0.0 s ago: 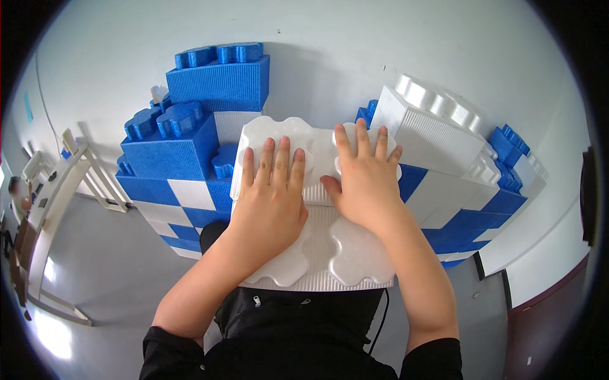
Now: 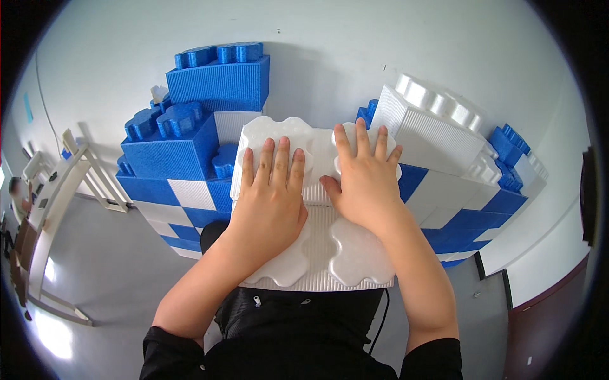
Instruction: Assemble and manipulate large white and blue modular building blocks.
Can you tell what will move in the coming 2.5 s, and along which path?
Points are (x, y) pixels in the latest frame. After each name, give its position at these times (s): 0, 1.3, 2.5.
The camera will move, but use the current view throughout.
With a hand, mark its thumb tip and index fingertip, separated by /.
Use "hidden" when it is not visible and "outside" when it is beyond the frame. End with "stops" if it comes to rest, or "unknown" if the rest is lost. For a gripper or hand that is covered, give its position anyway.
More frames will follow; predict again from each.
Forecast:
left hand: (294, 197)/(297, 153) (222, 209)/(218, 178) (232, 241)/(259, 235)
right hand: (332, 178)/(345, 129) (418, 210)/(418, 183) (406, 248)/(388, 234)

